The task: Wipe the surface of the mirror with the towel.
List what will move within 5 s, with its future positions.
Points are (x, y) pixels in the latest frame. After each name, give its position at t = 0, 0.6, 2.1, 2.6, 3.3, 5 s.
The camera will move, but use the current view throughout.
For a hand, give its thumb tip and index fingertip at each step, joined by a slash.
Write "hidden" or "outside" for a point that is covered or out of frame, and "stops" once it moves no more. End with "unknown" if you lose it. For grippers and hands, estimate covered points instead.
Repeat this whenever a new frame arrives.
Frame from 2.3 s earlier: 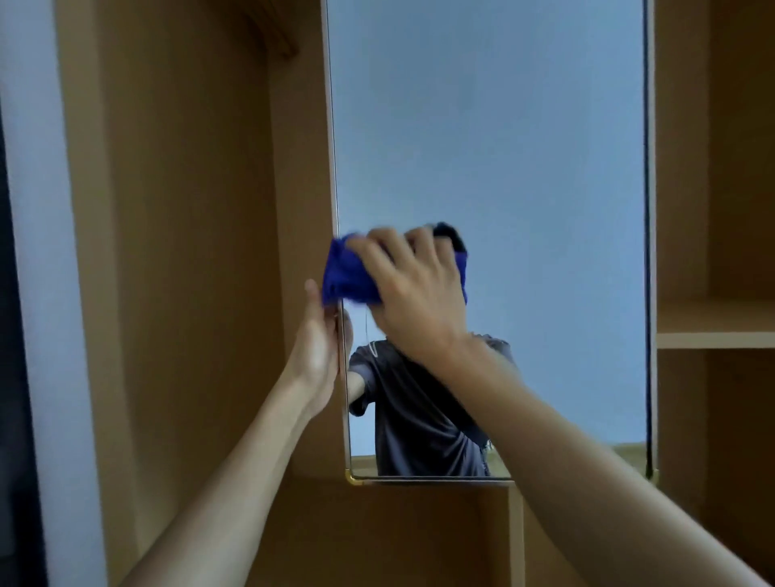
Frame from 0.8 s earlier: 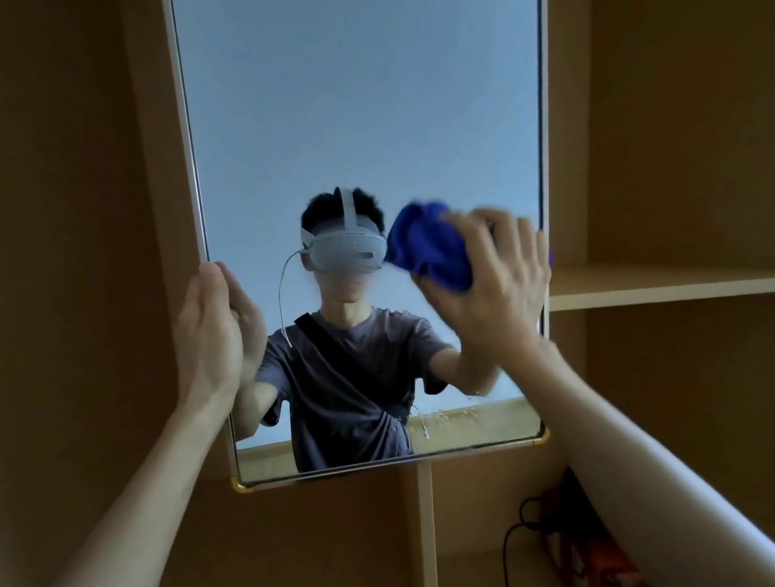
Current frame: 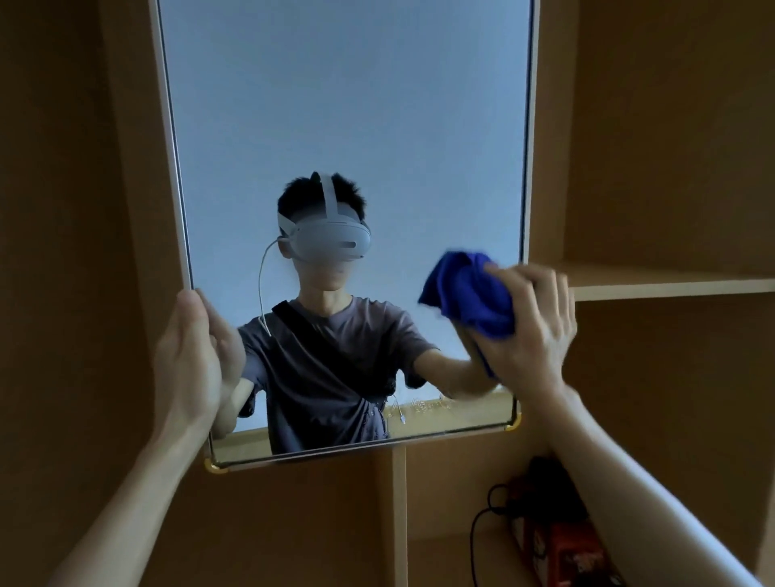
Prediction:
blue towel: (475, 297) (478, 295) (326, 388) (249, 458) (203, 328) (355, 480)
left hand: (190, 288)/(227, 315) (189, 314)/(225, 337) (185, 306)/(231, 354) (165, 304)/(260, 345) (163, 329)/(223, 319) (175, 340)/(222, 394)
right hand: (462, 298)/(497, 267) (472, 297)/(510, 270) (350, 390)/(322, 346) (258, 474)/(226, 427) (210, 333)/(205, 284) (367, 457)/(330, 459)

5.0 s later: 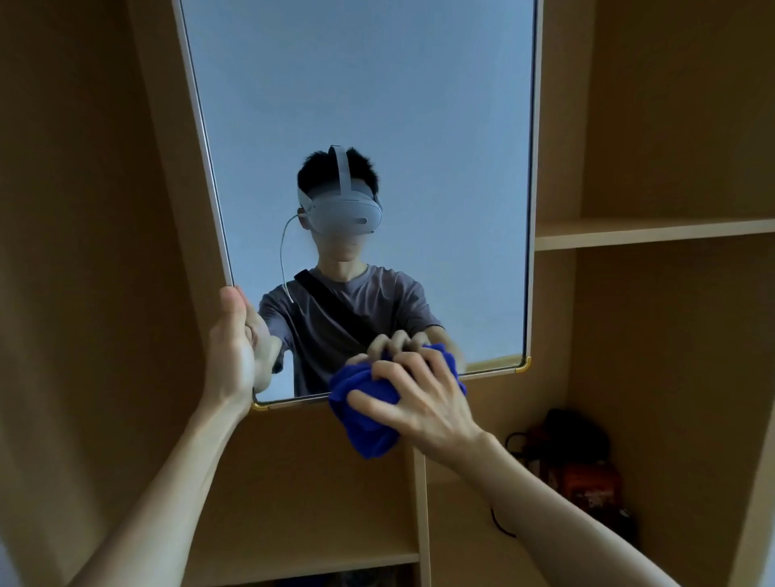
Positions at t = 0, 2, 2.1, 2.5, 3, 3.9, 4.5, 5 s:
blue towel: (378, 399) (544, 146) (547, 73) outside (559, 16) outside outside outside
right hand: (387, 383)/(356, 383) (535, 97)/(567, 92) (538, 18)/(573, 11) outside (536, 0)/(546, 6) outside outside outside

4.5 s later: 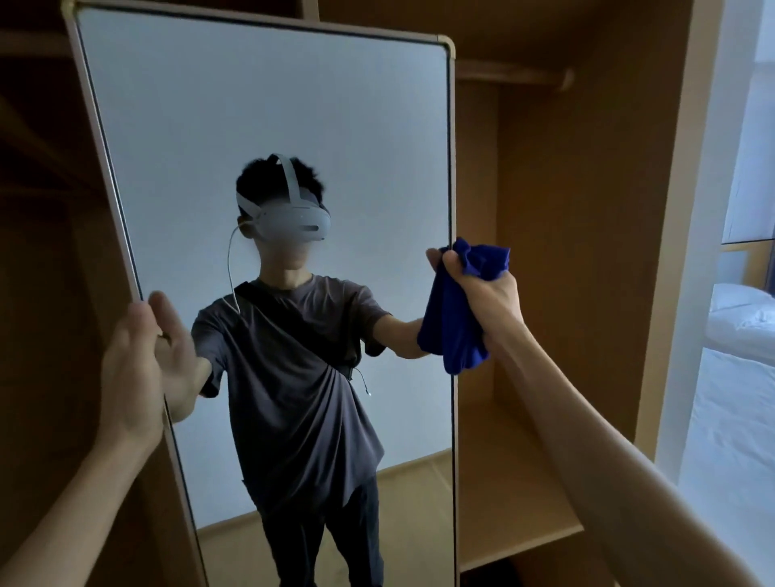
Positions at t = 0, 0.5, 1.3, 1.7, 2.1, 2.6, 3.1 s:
blue towel: (458, 303) (461, 342) (456, 193) (444, 57) (322, 68) (420, 76) (129, 36)
left hand: (142, 302)/(165, 330) (124, 259)/(160, 272) (111, 147)/(143, 162) (74, 65)/(134, 104) (87, 71)/(137, 144) (71, 63)/(143, 95) (62, 60)/(140, 128)
right hand: (443, 253)/(456, 258) (438, 295)/(451, 298) (437, 135)/(445, 146) outside outside outside/(394, 9) outside

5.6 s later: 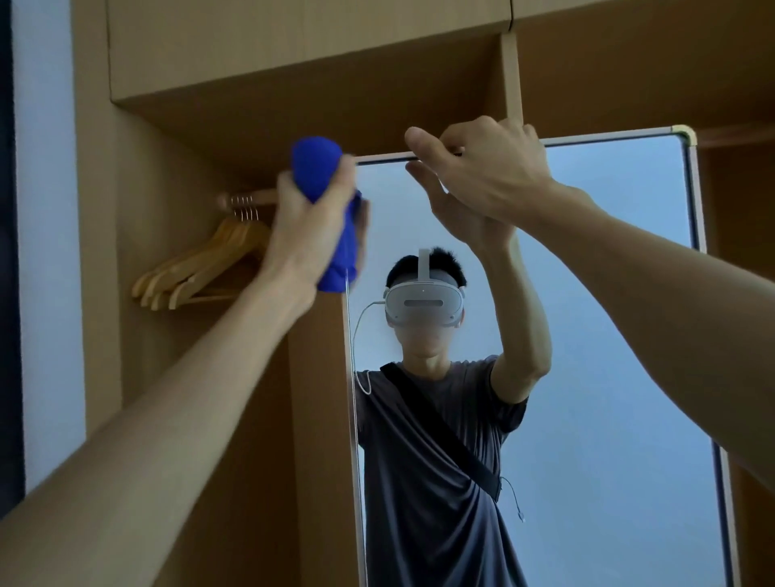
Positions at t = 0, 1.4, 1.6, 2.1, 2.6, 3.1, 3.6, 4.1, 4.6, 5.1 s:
blue towel: (329, 212) (357, 271) (356, 278) (363, 375) (366, 479) (367, 457) outside (372, 566) outside outside
left hand: (347, 157)/(329, 171) (362, 203)/(337, 223) (370, 220)/(341, 234) (372, 320)/(345, 324) (386, 452)/(356, 445) (367, 414)/(352, 409) outside (386, 538)/(363, 515) outside outside
right hand: (411, 124)/(438, 172) (513, 274)/(507, 255) (522, 352)/(512, 328) (515, 414)/(512, 368) (518, 415)/(513, 369) (518, 417)/(514, 371) (518, 416)/(516, 371) (535, 516)/(529, 470) outside/(521, 556) outside

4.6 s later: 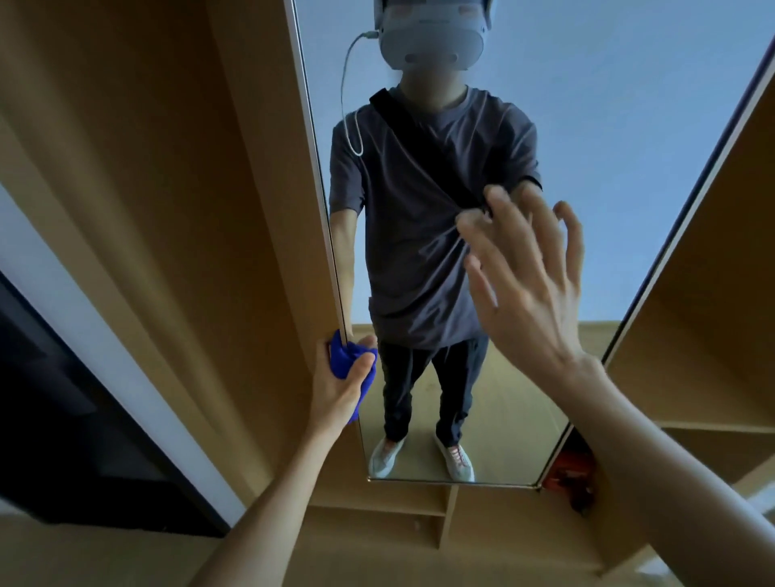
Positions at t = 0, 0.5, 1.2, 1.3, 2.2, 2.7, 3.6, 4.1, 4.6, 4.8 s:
blue towel: (352, 367) (347, 337) (353, 379) (354, 377) (395, 491) (434, 496) (456, 504) (549, 476) outside outside
left hand: (377, 351)/(355, 341) (364, 325)/(343, 311) (371, 372)/(356, 361) (371, 372)/(357, 361) (368, 458)/(385, 462) (394, 468)/(418, 467) (387, 480)/(392, 483) (456, 393)/(469, 400) outside outside
right hand: (494, 252)/(483, 218) (491, 333)/(467, 296) (484, 334)/(464, 303) (483, 332)/(464, 302) (443, 443)/(429, 437) (478, 500)/(480, 504) (466, 492)/(464, 487) (573, 453)/(568, 456) outside outside

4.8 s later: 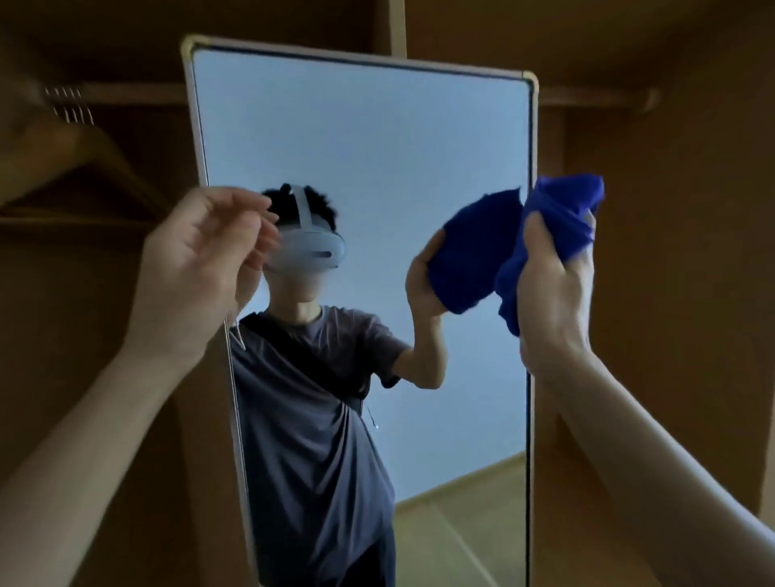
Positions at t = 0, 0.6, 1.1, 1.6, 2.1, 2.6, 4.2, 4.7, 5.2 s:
blue towel: (551, 242) (347, 96) (467, 116) (317, 127) (440, 181) (302, 238) (460, 369) (396, 422) (382, 474)
left hand: (258, 219)/(272, 210) (200, 141)/(236, 138) (199, 163)/(241, 184) (224, 173)/(247, 175) (201, 163)/(239, 192) (216, 190)/(263, 216) (236, 308)/(279, 344) unknown
right hand: (534, 218)/(547, 194) (267, 146)/(280, 86) (430, 132)/(464, 77) (265, 135)/(261, 106) (405, 193)/(417, 152) (254, 269)/(258, 212) (426, 393)/(430, 361) (348, 444)/(364, 417) (363, 522)/(353, 499)

